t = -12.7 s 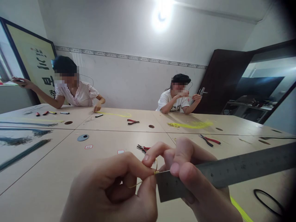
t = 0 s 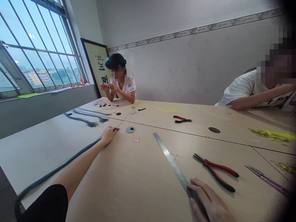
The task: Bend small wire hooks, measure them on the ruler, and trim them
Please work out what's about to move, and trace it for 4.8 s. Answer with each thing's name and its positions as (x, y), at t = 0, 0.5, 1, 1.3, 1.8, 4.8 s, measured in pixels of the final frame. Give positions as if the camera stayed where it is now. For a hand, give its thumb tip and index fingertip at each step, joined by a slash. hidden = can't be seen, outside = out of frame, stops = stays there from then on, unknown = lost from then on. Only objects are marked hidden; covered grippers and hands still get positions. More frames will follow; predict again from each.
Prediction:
bundle of blue-gray hooked lines: (62, 165) (60, 170) (69, 164) (62, 170) (63, 183) hidden
left hand: (117, 131)/(116, 128) (120, 130)/(119, 126) (65, 163)/(65, 159) (63, 173)/(63, 168) (63, 186)/(65, 181) unknown

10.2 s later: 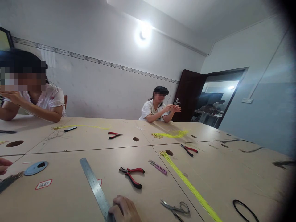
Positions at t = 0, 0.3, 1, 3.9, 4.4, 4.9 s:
thin dark line with wire hook: hidden hidden (6, 165) hidden hidden outside
right hand: (101, 219)/(109, 213) outside/(110, 213) outside/(110, 214) outside/(105, 219) stops

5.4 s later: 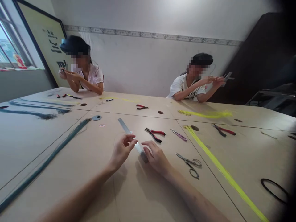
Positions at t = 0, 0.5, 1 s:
thin dark line with wire hook: (136, 142) (141, 150) (142, 152)
left hand: (136, 140)/(135, 139) (139, 149)/(138, 148) (140, 150)/(141, 150)
right hand: (141, 148)/(140, 146) (143, 153)/(141, 154) (144, 155)/(143, 158)

